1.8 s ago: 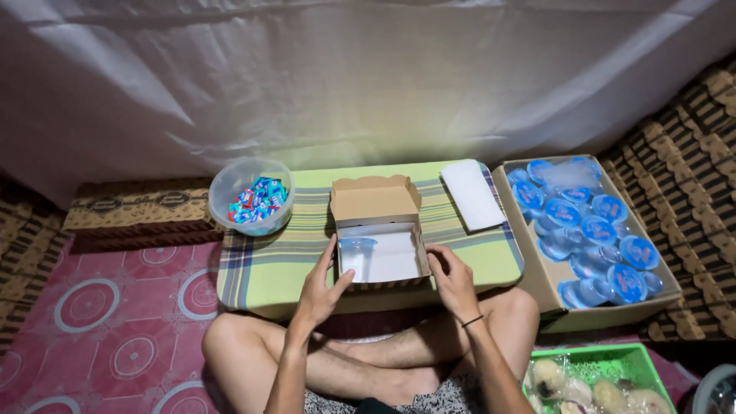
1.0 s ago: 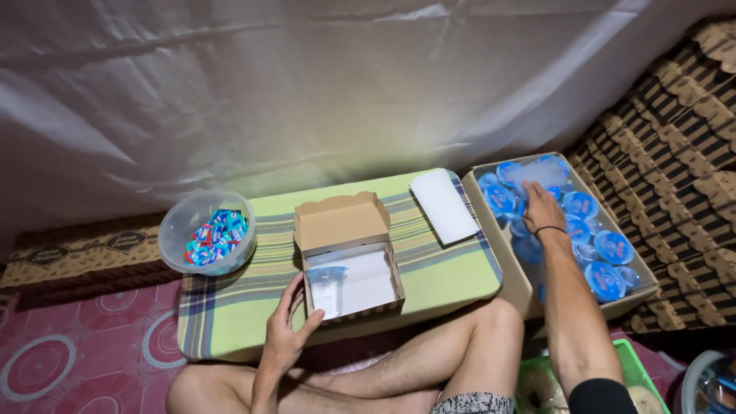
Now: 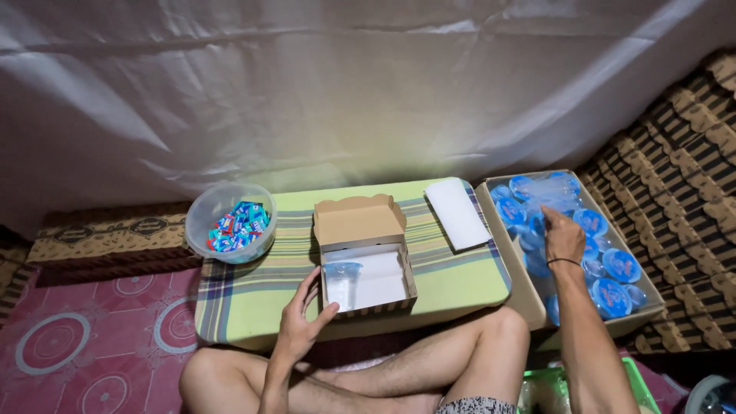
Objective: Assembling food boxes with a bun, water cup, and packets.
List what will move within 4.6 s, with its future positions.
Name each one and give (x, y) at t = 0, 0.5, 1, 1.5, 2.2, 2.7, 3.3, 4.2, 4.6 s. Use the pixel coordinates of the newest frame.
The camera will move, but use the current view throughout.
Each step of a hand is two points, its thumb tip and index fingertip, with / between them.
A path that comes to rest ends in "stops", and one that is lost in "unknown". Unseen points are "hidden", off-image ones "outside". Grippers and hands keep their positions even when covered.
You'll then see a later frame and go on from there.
thin clear plastic straw: hidden hidden hidden (428, 266) (361, 294) (360, 278) (364, 259) hidden hidden
left hand: (338, 309)/(319, 269) (339, 309)/(319, 270) (338, 309)/(318, 269) (343, 298)/(308, 265) (334, 298)/(328, 284) (334, 281)/(321, 277) (308, 284)/(317, 278) (324, 285)/(318, 259) (321, 284)/(318, 260)
right hand: (546, 219)/(543, 206) (547, 224)/(545, 211) (540, 228)/(538, 214) (432, 268)/(431, 258) (390, 302)/(390, 284) (397, 282)/(386, 277) (390, 256)/(387, 254) (410, 262)/(409, 246) (421, 268)/(410, 259)

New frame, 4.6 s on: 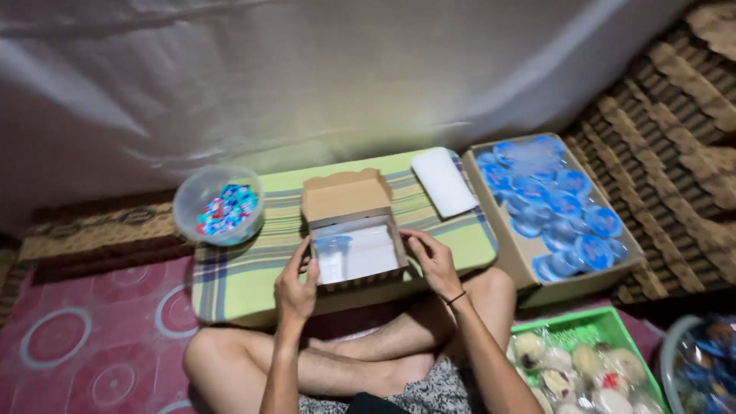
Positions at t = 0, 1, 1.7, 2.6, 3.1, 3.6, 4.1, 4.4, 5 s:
golden bun in clear printed wrapper: hidden hidden hidden (666, 310) (414, 290) (362, 308) (361, 308) (367, 303) (371, 306)
left hand: (314, 262)/(309, 239) (315, 264)/(308, 244) (317, 264)/(310, 244) (314, 267)/(306, 248) (330, 274)/(313, 254) (351, 294)/(342, 288) (339, 287)/(331, 300) (351, 287)/(347, 288) (339, 281)/(343, 291)
right hand: (412, 240)/(401, 232) (689, 386)/(698, 390) (683, 363)/(735, 364) (655, 309)/(674, 299) (422, 280)/(408, 267) (399, 281)/(364, 290) (378, 295)/(375, 274) (386, 287)/(381, 273) (393, 275)/(388, 266)

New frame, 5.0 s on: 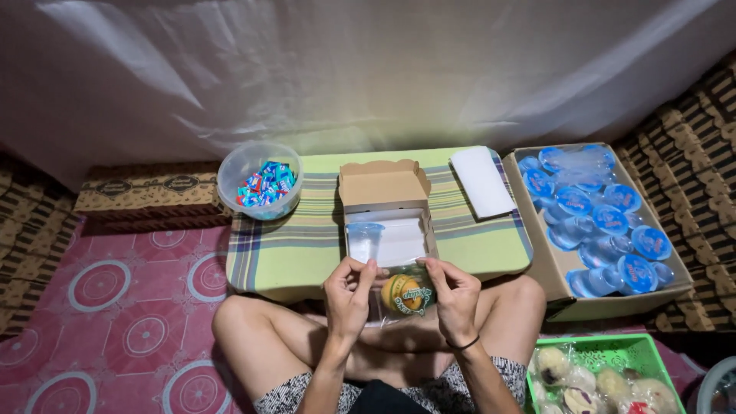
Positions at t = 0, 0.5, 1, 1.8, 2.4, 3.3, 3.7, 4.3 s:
golden bun in clear printed wrapper: (403, 293) (400, 304) (388, 286) (389, 279) (385, 286) (387, 277) (394, 268) (397, 243)
left hand: (375, 265)/(376, 275) (406, 272)/(410, 265) (371, 258)/(369, 254) (387, 264)/(378, 262) (381, 261)/(378, 259) (371, 250)/(370, 248) (385, 280)/(376, 249) (385, 219)/(390, 213)
right hand: (428, 266)/(423, 257) (409, 274)/(404, 273) (421, 271)/(415, 269) (412, 277)/(410, 260) (426, 275)/(420, 271) (410, 285)/(409, 265) (422, 275)/(421, 263) (420, 243)/(422, 216)

